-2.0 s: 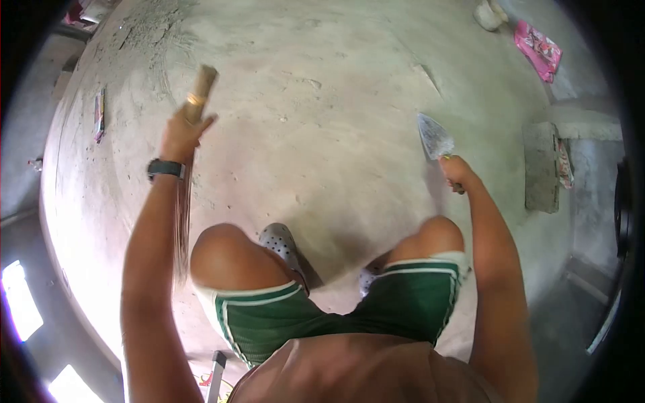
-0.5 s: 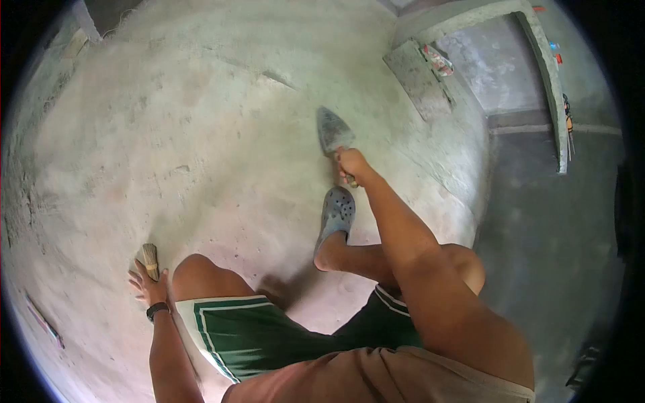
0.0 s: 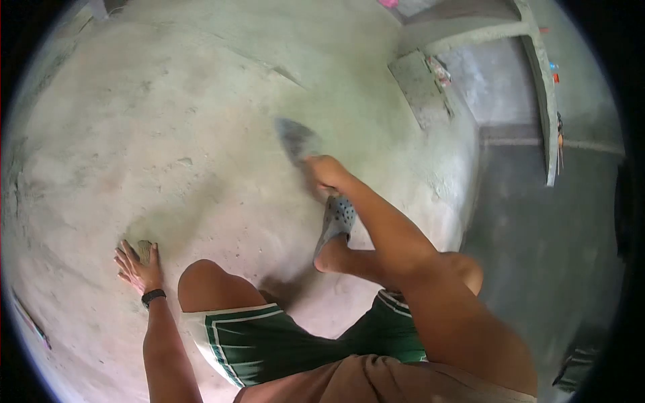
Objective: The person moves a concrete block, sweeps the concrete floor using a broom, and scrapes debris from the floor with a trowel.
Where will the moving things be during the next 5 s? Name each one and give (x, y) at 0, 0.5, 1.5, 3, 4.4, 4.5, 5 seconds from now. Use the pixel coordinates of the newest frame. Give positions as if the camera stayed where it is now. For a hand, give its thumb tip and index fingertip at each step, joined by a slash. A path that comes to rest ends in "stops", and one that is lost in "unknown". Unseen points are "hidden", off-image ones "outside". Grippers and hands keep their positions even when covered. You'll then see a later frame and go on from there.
pointed metal trowel: (301, 145) (237, 149) (269, 134) (257, 172) (308, 136) (300, 139) (286, 122)
right hand: (307, 156)/(312, 167) (249, 162)/(260, 176) (279, 151)/(284, 171) (251, 195)/(252, 200) (300, 148)/(297, 165) (296, 152)/(292, 165) (283, 133)/(279, 150)

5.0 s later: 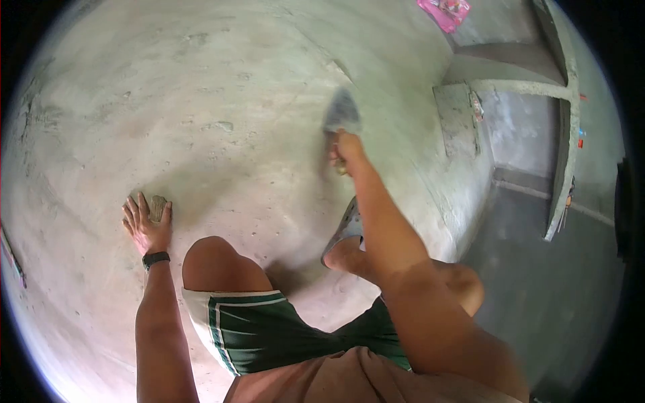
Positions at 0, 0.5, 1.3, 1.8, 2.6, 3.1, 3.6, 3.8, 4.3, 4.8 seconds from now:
pointed metal trowel: (343, 117) (305, 134) (347, 173) (251, 143) (271, 153) (255, 178) (256, 227) (236, 180) (215, 188) (250, 159)
right hand: (336, 125)/(328, 141) (313, 155)/(313, 172) (333, 179)/(324, 191) (255, 175)/(260, 176) (273, 195)/(273, 197) (256, 207)/(256, 214) (247, 268)/(250, 258) (239, 218)/(239, 219) (224, 230)/(229, 218) (244, 182)/(244, 198)

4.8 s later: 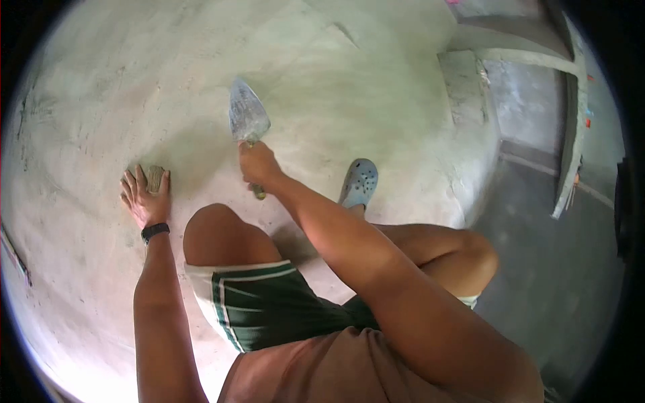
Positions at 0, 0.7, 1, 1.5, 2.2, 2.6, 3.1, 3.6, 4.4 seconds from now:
pointed metal trowel: (249, 118) (363, 28) (327, 32) (310, 29) (240, 49) (301, 30) (295, 36) (270, 27) (202, 55)
right hand: (243, 141)/(244, 160) (379, 44)/(385, 58) (324, 49)/(328, 64) (308, 50)/(314, 64) (256, 65)/(270, 77) (299, 52)/(307, 67) (299, 57)/(312, 70) (271, 47)/(281, 60) (220, 68)/(240, 71)

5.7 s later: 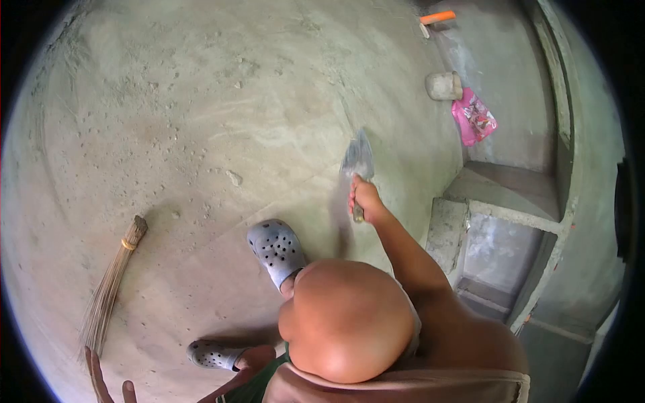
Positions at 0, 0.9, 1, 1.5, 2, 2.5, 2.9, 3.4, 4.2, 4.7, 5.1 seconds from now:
pointed metal trowel: (358, 162) (342, 138) (363, 129) (363, 118) (351, 126) (365, 124) (364, 136) (351, 147) (346, 119) (349, 102) (362, 91)
left hand: (126, 378)/(93, 353) (114, 395)/(83, 371) outside/(84, 385) outside/(91, 400) outside/(87, 388) outside/(90, 395) outside/(89, 397) outside/(82, 390) outside/(88, 398) outside/(79, 393) outside/(81, 397)
right hand: (354, 175)/(352, 187) (342, 150)/(340, 162) (360, 142)/(357, 153) (364, 131)/(361, 144) (357, 144)/(357, 158) (361, 137)/(361, 149) (367, 150)/(366, 165) (348, 161)/(354, 175) (348, 127)/(353, 145) (350, 119)/(356, 135) (360, 109)/(363, 123)

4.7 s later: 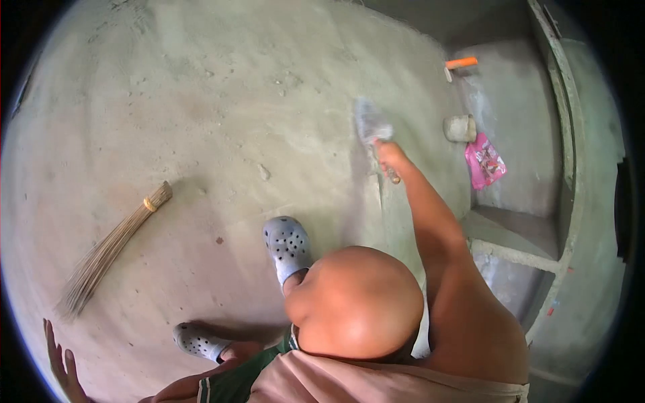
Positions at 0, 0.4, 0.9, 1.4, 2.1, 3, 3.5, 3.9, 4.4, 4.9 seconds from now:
pointed metal trowel: (374, 126) (386, 119) (351, 105) (316, 92) (360, 58) (328, 100) (337, 92) (307, 87) (222, 93) (341, 83)
left hand: (66, 351)/(46, 322) (66, 357)/(47, 330) (65, 356)/(46, 326) (65, 345)/(46, 317) (158, 216)/(131, 172) (148, 209)/(130, 168) stops
right hand: (373, 140)/(376, 156) (382, 133)/(384, 147) (348, 115)/(348, 132) (314, 103)/(315, 116) (377, 75)/(379, 83) (332, 114)/(335, 128) (335, 107)/(335, 121) (312, 108)/(314, 127) (227, 118)/(237, 138) (342, 97)/(335, 109)

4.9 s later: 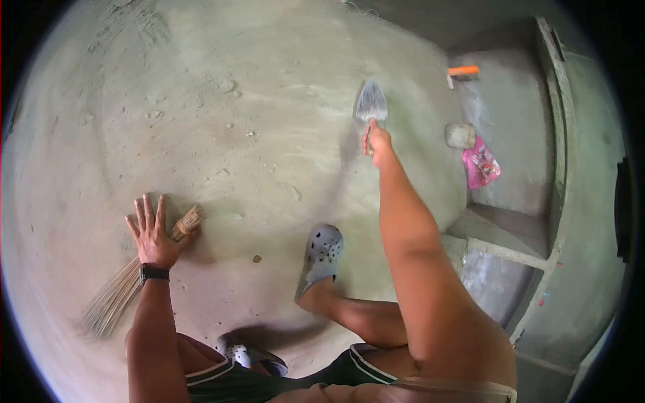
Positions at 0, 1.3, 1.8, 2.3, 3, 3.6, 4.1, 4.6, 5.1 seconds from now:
pointed metal trowel: (372, 107) (379, 166) (263, 129) (271, 163) (312, 185) (304, 190) (307, 230) (293, 248) (298, 253)
right hand: (372, 121)/(366, 132) (374, 178)/(369, 193) (270, 154)/(273, 173) (255, 191)/(255, 200) (311, 209)/(298, 226) (318, 208)/(305, 228) (299, 247)/(285, 263) (290, 269)/(281, 283) (291, 271)/(281, 283)

